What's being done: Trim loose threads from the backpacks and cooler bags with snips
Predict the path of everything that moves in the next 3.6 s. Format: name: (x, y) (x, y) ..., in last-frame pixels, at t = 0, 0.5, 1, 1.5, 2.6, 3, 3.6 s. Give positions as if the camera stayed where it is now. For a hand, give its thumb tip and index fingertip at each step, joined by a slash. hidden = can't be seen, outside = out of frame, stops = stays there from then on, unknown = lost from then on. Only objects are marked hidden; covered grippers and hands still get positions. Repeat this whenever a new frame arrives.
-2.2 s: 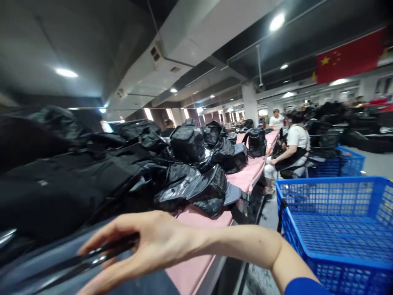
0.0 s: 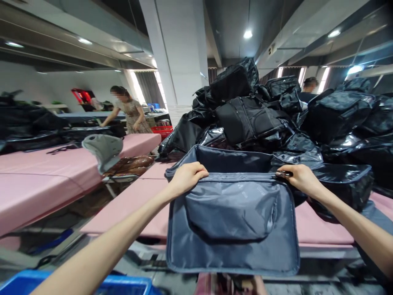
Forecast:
open black cooler bag with grey lining: (232, 201) (232, 209) (232, 216) (233, 215) (231, 214) (229, 220) (230, 215)
black thread snips: (283, 174) (245, 175) (235, 177) (209, 194) (212, 185) (207, 191) (227, 178)
left hand: (207, 173)/(207, 178) (206, 178)/(207, 184) (196, 196)/(195, 194) (190, 206)/(195, 202) (194, 191)/(196, 192) (195, 188)/(196, 192) (199, 196)/(199, 196)
right hand: (282, 175)/(276, 175) (244, 177)/(245, 171) (237, 178)/(236, 176) (213, 191)/(215, 191) (216, 183)/(217, 182) (209, 189)/(210, 187) (230, 178)/(230, 178)

